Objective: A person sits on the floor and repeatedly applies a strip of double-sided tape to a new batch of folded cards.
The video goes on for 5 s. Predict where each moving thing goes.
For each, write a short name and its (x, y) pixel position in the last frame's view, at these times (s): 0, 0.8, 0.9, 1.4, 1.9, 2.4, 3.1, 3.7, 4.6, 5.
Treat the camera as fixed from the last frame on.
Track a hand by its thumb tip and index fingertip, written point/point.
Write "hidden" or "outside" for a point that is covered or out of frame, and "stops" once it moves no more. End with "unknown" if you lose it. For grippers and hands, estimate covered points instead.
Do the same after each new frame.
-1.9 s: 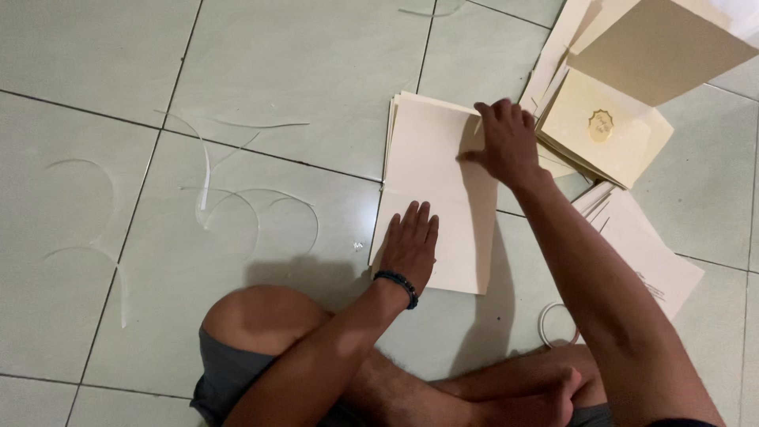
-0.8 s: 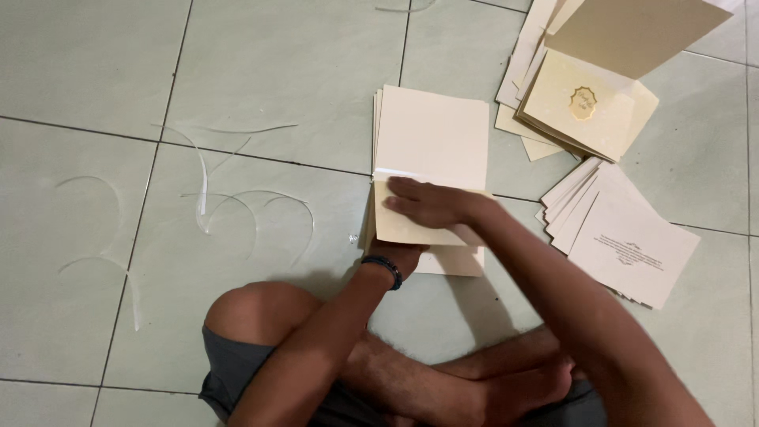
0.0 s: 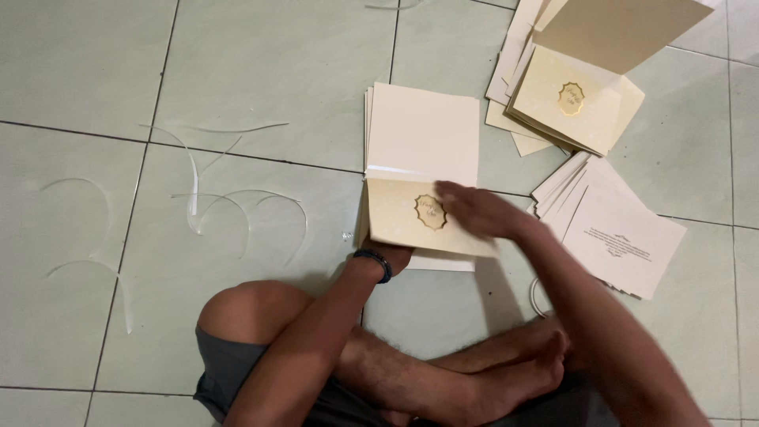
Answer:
cream folded card with gold emblem: (429, 217) (428, 221) (428, 217) (425, 186) (422, 184) (425, 185) (423, 185) (430, 194) (435, 194) (446, 179)
thin roll of double-sided tape: (548, 297) (548, 297) (548, 297) (548, 297) (548, 297) (541, 299) (538, 181) hidden hidden hidden
white printed insert sheet: (621, 243) (621, 243) (621, 243) (621, 243) (621, 243) (621, 243) (621, 243) (621, 243) (624, 253) (633, 225)
left hand: (397, 244)/(398, 222) (397, 244)/(407, 212) (400, 246)/(410, 212) (423, 237)/(419, 190) (418, 242)/(415, 209) (393, 202)/(397, 175) (377, 181)/(365, 148) (380, 180)/(377, 163) (431, 278)/(429, 253) (450, 265)/(443, 234)
right hand: (446, 200)/(430, 188) (504, 193)/(500, 201) (510, 197)/(509, 195) (513, 243)/(508, 229) (555, 233)/(553, 219) (561, 298)/(561, 296) (549, 201)/(558, 204) (496, 154)/(496, 152) (640, 278)/(669, 291) (696, 267)/(722, 251)

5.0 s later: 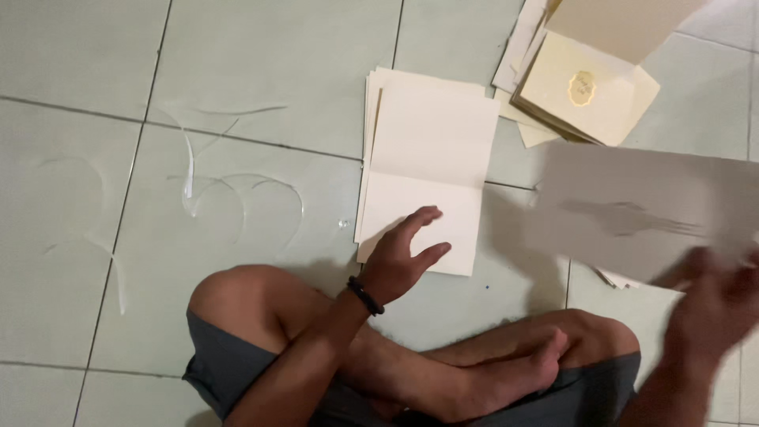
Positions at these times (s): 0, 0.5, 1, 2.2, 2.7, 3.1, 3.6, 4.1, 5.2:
white printed insert sheet: (640, 218) (453, 228) (437, 245) (428, 227) stops
left hand: (447, 253)/(442, 222) (386, 220)/(388, 210) (388, 209)/(380, 188) (373, 189)/(372, 187) stops
right hand: (703, 264)/(733, 248) (533, 221)/(535, 201) (496, 226)/(498, 223) (481, 206)/(484, 208) stops

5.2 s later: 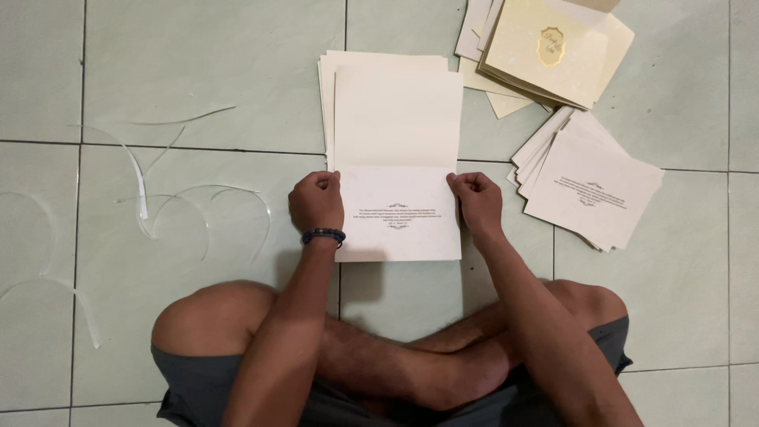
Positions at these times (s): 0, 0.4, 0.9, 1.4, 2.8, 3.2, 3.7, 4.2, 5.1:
left hand: (334, 184)/(334, 185) (333, 182)/(332, 183) (333, 182)/(332, 182) (333, 181)/(332, 182) (335, 182)/(335, 185) (379, 197)/(390, 179) (389, 215)/(380, 186) (362, 209)/(347, 180) (396, 228)/(377, 190)
right hand: (448, 184)/(453, 191) (449, 182)/(454, 189) (449, 184)/(455, 189) (448, 184)/(455, 190) (449, 187)/(457, 190) (425, 200)/(419, 183) (428, 211)/(424, 184) (463, 160)/(478, 130) (439, 168)/(427, 163)

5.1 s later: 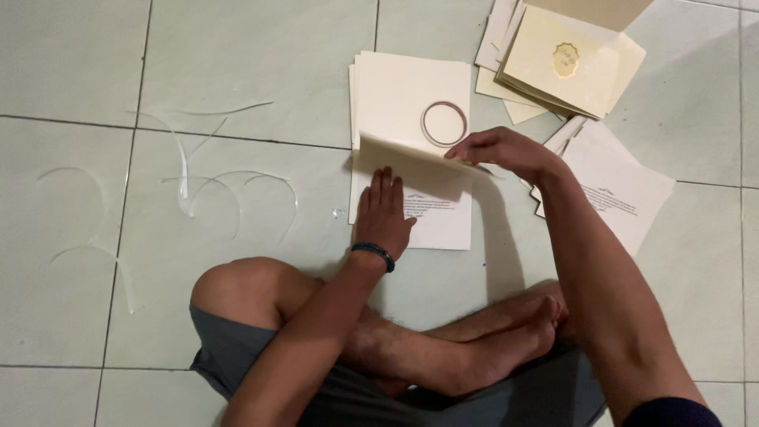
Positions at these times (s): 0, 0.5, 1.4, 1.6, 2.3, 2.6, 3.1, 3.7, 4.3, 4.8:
cream folded card with gold emblem: (421, 160) (414, 194) (422, 202) (421, 207) (416, 205) (421, 206) (415, 204) stops
white printed insert sheet: (427, 208) (443, 238) hidden hidden hidden hidden hidden hidden hidden hidden
left hand: (415, 222)/(399, 185) (441, 248)/(416, 227) (450, 254)/(428, 257) (439, 260)/(422, 271) (451, 253)/(416, 247) (436, 274)/(416, 272) (430, 284)/(414, 260) (413, 202)/(405, 169) (437, 215)/(444, 178) (392, 212)/(386, 165)
right hand: (461, 162)/(449, 158) (399, 199)/(394, 164) (357, 212)/(372, 172) (358, 214)/(369, 176) (409, 203)/(422, 173) (356, 209)/(364, 176) (413, 201)/(418, 176) (438, 204)/(440, 177) (439, 210)/(437, 175) (443, 210)/(436, 178)

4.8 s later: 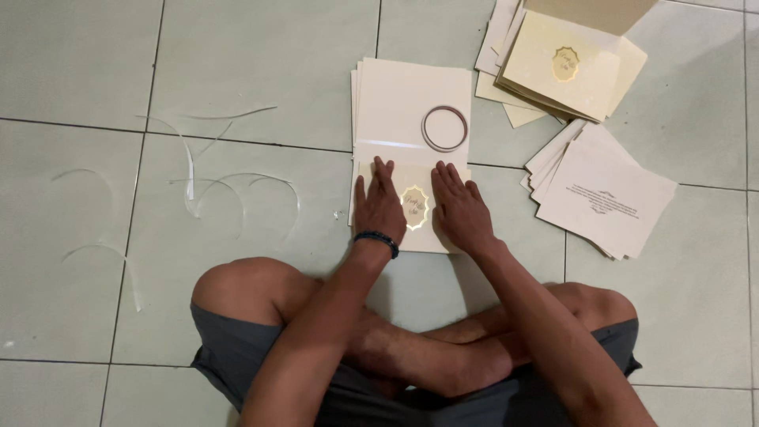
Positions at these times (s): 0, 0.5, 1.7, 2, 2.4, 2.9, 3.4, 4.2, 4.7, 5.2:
cream folded card with gold emblem: (414, 208) (410, 207) (415, 212) (439, 183) (419, 187) (418, 182) (417, 176) (417, 166) (471, 166) (578, 60)
left hand: (391, 214)/(384, 167) (389, 199)/(359, 161) (378, 192)/(386, 181) (401, 183)/(408, 186) (397, 231)/(400, 217) (400, 247)/(401, 203) (388, 250)/(370, 201) (380, 201)/(390, 193) (369, 173)/(366, 154) (369, 186)/(367, 169)
right hand: (442, 212)/(435, 180) (429, 206)/(427, 177) (442, 203)/(439, 176) (470, 202)/(484, 192) (443, 236)/(425, 222) (401, 261)/(404, 221) (432, 276)/(439, 228) (447, 233)/(452, 204) (517, 173)/(487, 152) (532, 127)/(539, 102)

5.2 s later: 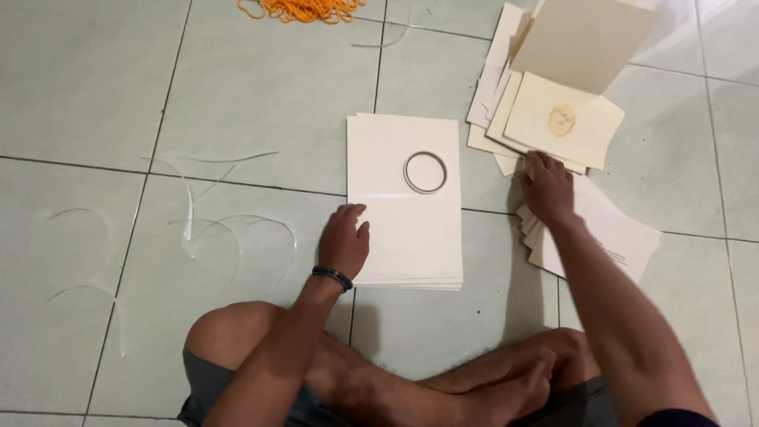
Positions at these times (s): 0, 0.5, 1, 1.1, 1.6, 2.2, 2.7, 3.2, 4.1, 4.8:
thin roll of double-sided tape: (425, 172) (478, 179) (507, 186) stops
left hand: (366, 231)/(365, 214) (363, 244)/(353, 216) (358, 240)/(360, 210) (364, 242)/(367, 206) (387, 258)/(383, 217) (386, 257)/(383, 216) (386, 259)/(394, 232) (396, 271)/(394, 233) (397, 271)/(394, 232) (406, 277)/(404, 239)
right hand: (521, 178)/(527, 156) (472, 194)/(474, 193) (448, 211)/(453, 187) (434, 220)/(440, 189) (451, 229)/(454, 217) (452, 227)/(453, 220) (452, 225)/(454, 223) (452, 224)/(452, 220) (463, 226)/(461, 221) (451, 223)/(459, 216)

